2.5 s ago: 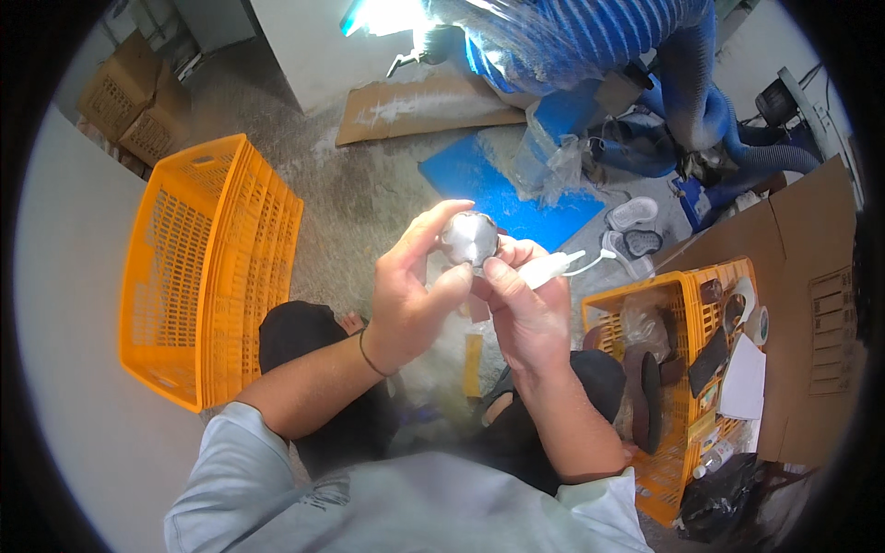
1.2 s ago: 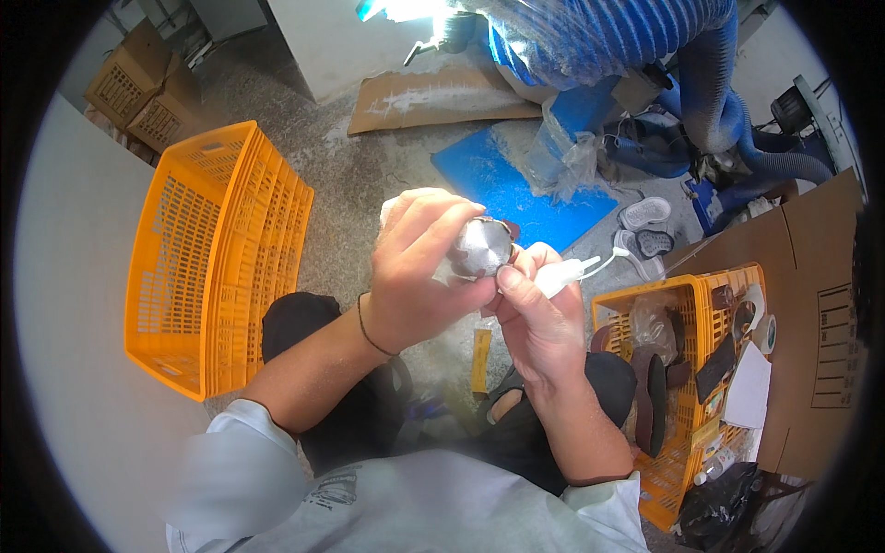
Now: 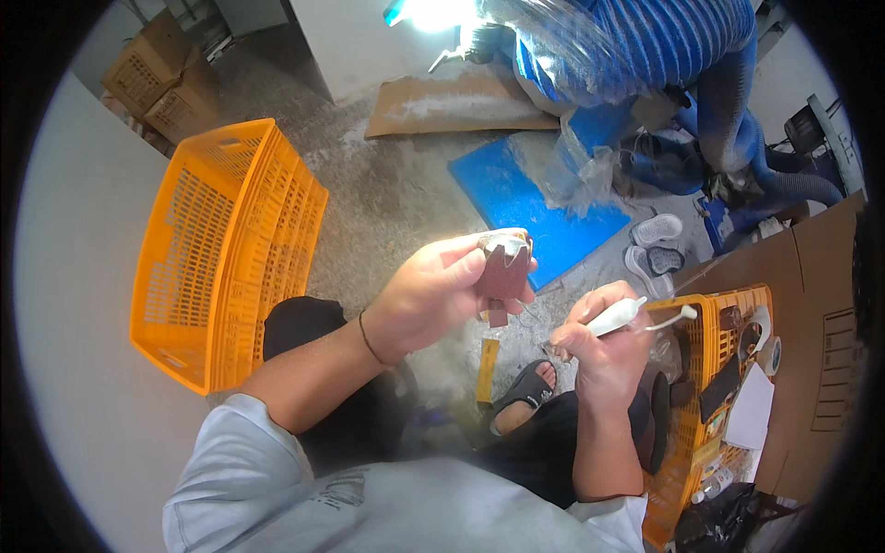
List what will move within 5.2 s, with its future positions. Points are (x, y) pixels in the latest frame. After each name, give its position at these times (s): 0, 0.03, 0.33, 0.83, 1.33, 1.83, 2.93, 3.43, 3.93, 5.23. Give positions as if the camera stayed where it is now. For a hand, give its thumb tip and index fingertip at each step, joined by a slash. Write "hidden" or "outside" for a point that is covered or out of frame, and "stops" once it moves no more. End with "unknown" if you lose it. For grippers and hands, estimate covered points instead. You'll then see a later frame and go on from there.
metal cylinder wrapped in brown sandpaper: (503, 268) (505, 269) (511, 274) (522, 290) (523, 296) (521, 296) (525, 292) (523, 266) (529, 253) (495, 270)
small white glue bottle: (614, 317) (611, 317) (580, 315) (564, 328) (562, 332) (560, 334) (586, 316) (591, 294) (596, 288) (565, 310)
left hand: (481, 261)/(521, 234) (481, 263)/(523, 237) (502, 299)/(526, 244) (514, 335)/(538, 256) (512, 330)/(533, 263) (512, 330)/(534, 264) (515, 332)/(533, 251) (510, 293)/(511, 204) (519, 280)/(522, 199) (467, 294)/(516, 238)
right hand: (544, 324)/(582, 316) (545, 328)/(583, 316) (563, 325)/(574, 296) (555, 340)/(569, 310) (555, 346)/(566, 317) (555, 348)/(566, 320) (572, 332)/(584, 296) (600, 304)/(590, 261) (602, 306)/(592, 257) (547, 330)/(563, 289)

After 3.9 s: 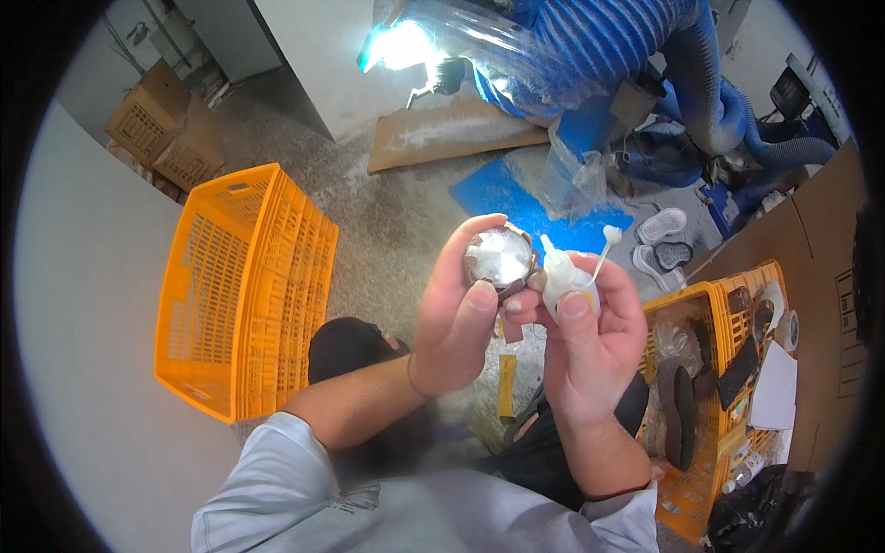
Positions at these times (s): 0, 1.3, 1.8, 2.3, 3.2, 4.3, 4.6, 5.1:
metal cylinder wrapped in brown sandpaper: (501, 260) (480, 281) (482, 306) (483, 306) (487, 311) (482, 303) (475, 278) (471, 250)
small white glue bottle: (567, 283) (546, 309) (531, 335) (524, 337) (525, 339) (557, 310) (538, 313) (533, 272)
left hand: (485, 283)/(495, 213) (457, 305)/(497, 249) (460, 339)/(497, 279) (466, 335)/(497, 275) (471, 340)/(504, 282) (465, 329)/(493, 268) (456, 307)/(484, 241) (462, 268)/(470, 211)
right hand: (571, 299)/(563, 256) (531, 330)/(541, 290) (528, 350)/(529, 316) (521, 350)/(525, 322) (526, 350)/(530, 327) (550, 332)/(565, 291) (497, 315)/(518, 312) (505, 266)/(494, 258)

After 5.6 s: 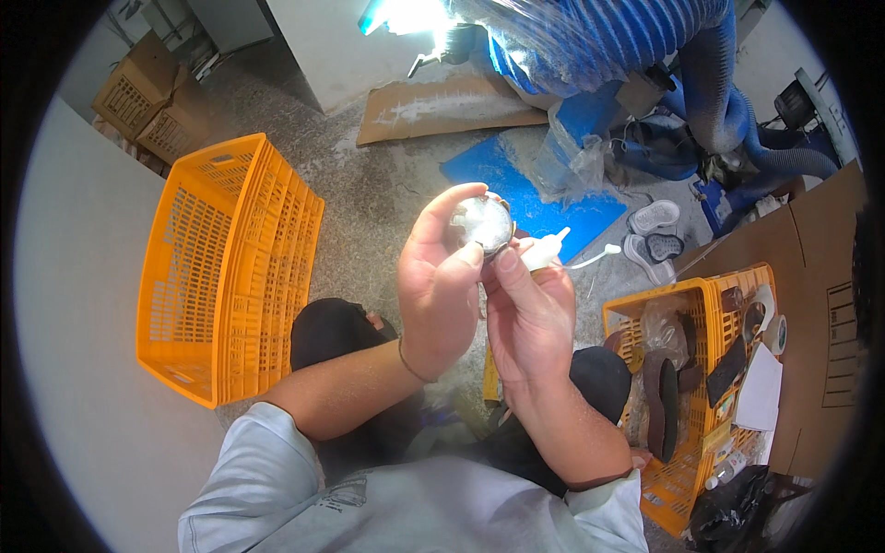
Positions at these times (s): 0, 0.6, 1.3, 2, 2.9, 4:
metal cylinder wrapped in brown sandpaper: (481, 227) (475, 233) (472, 237) (470, 244) stops
small white glue bottle: (541, 253) (543, 253) (548, 258) (551, 268) (553, 271) (558, 270)
left hand: (473, 252)/(479, 184) (469, 263)/(465, 190) (466, 273)/(468, 200) (464, 283)/(473, 206) stops
right hand: (512, 243)/(503, 223) (500, 255)/(498, 226) (498, 261)/(493, 237) (494, 273)/(517, 289) (497, 278)/(517, 280) (497, 278)/(525, 287)

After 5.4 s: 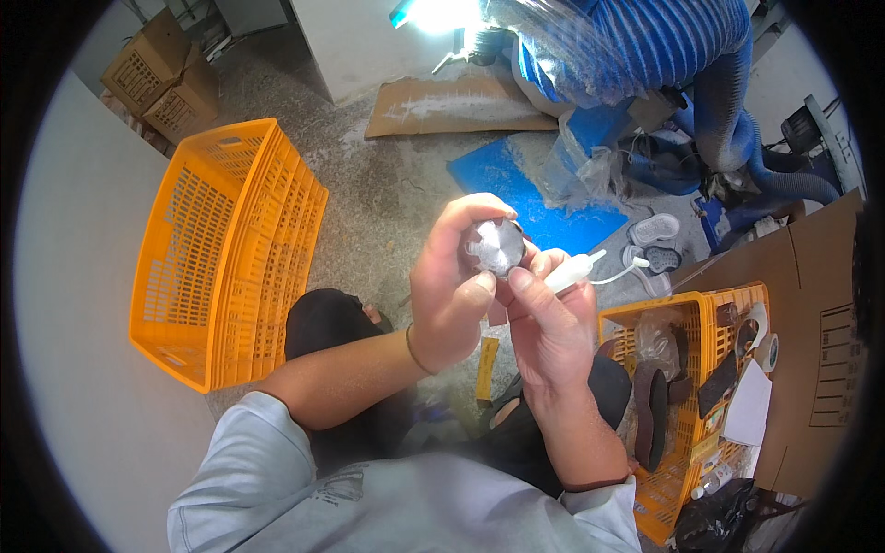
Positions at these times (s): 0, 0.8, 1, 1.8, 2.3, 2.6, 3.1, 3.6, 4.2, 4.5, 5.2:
metal cylinder wrapped in brown sandpaper: (494, 246) (498, 262) (495, 261) (498, 248) (501, 251) (501, 253) (501, 252) (504, 233) (522, 283) stops
small white glue bottle: (568, 272) (576, 288) (574, 286) (572, 271) (576, 272) (577, 274) (576, 270) (601, 283) (578, 324) (568, 328) (559, 327)
left hand: (482, 284)/(500, 208) (490, 298)/(496, 214) (486, 294)/(497, 212) (511, 273)/(514, 205) (506, 270)/(516, 214) (507, 272)/(516, 213) (497, 267)/(516, 209) (505, 257)/(506, 193) (522, 325)/(529, 242) (511, 316)/(532, 245) (513, 321)/(532, 251)
right hand: (514, 275)/(536, 287) (514, 297)/(544, 289) (514, 289)/(537, 283) (522, 274)/(516, 242) (531, 281)/(509, 238) (529, 279)/(520, 256) (532, 270)/(539, 273) (544, 289)/(553, 264) (561, 340)/(576, 311) (560, 341)/(575, 314) (555, 337)/(567, 316)

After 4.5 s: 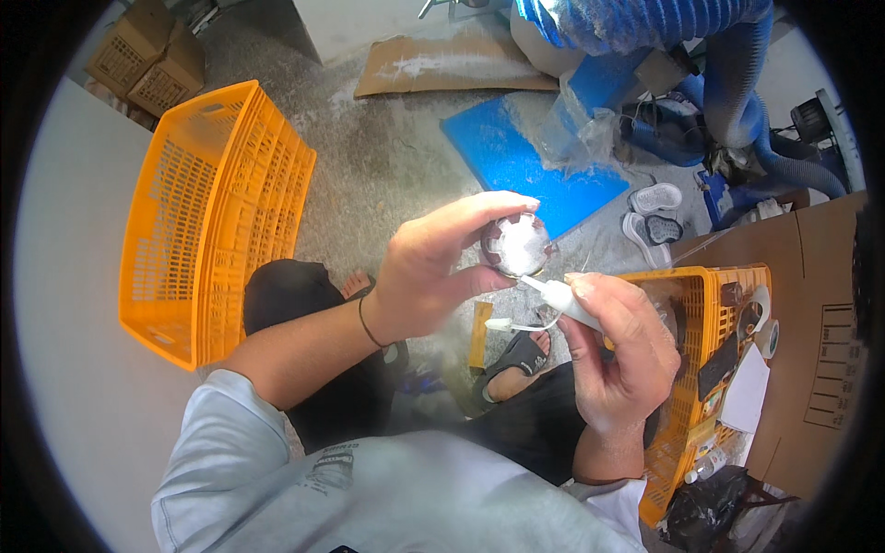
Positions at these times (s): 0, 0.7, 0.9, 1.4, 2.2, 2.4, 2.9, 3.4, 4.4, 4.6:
metal cylinder wrapped in brown sandpaper: (517, 245) (518, 249) (518, 249) (519, 249) (521, 252) (521, 253) (521, 253) (519, 251) (538, 213) (546, 214)
small white glue bottle: (570, 301) (560, 300) (559, 299) (555, 294) (555, 295) (554, 295) (561, 293) (559, 295) (607, 256) (613, 259)
right hand: (560, 315)/(578, 285) (555, 311)/(569, 288) (553, 311)/(567, 288) (555, 311)/(567, 288) (559, 337)/(567, 285) (556, 334)/(567, 284) (567, 320)/(573, 283) (563, 310)/(574, 289) (586, 283)/(606, 232) (584, 290)/(610, 237)

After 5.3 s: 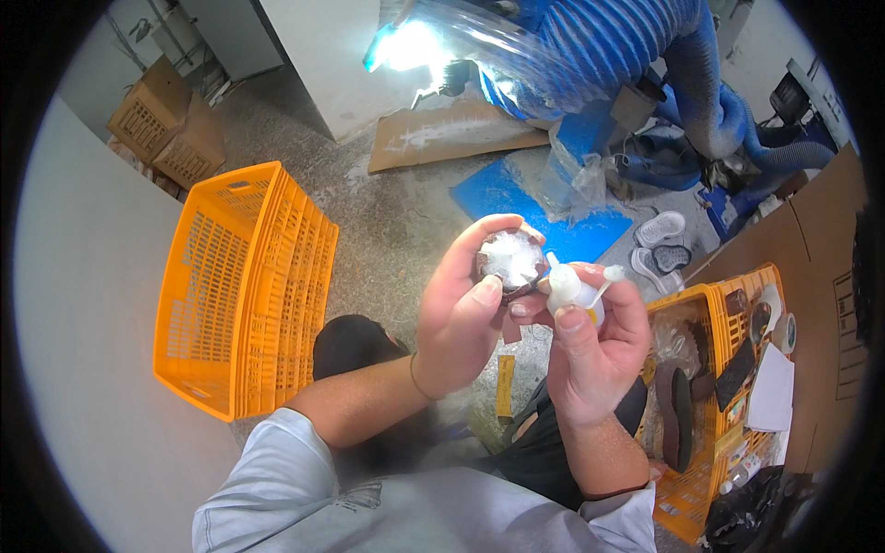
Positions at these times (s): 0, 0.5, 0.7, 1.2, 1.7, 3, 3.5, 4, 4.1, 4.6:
metal cylinder wrapped in brown sandpaper: (512, 261) (492, 271) (489, 287) (487, 313) (487, 314) (492, 316) (488, 313) (482, 272) (484, 266) (481, 245)
small white glue bottle: (573, 292) (557, 303) (547, 329) (532, 347) (531, 347) (528, 339) (531, 344) (556, 311) (555, 305) (555, 277)
left hand: (489, 284)/(512, 218) (463, 278)/(502, 229) (464, 312)/(502, 251) (470, 343)/(504, 280) (473, 343)/(505, 279) (485, 339)/(512, 286) (479, 336)/(507, 283) (467, 292)/(488, 228) (469, 283)/(486, 221) (472, 269)/(476, 202)
right hand: (550, 319)/(571, 273) (550, 320)/(558, 279) (535, 345)/(550, 306) (529, 358)/(537, 334) (528, 358)/(535, 335) (538, 366)/(536, 333) (546, 360)/(540, 333) (506, 314)/(523, 307) (501, 302)/(517, 299) (502, 274)/(509, 265)

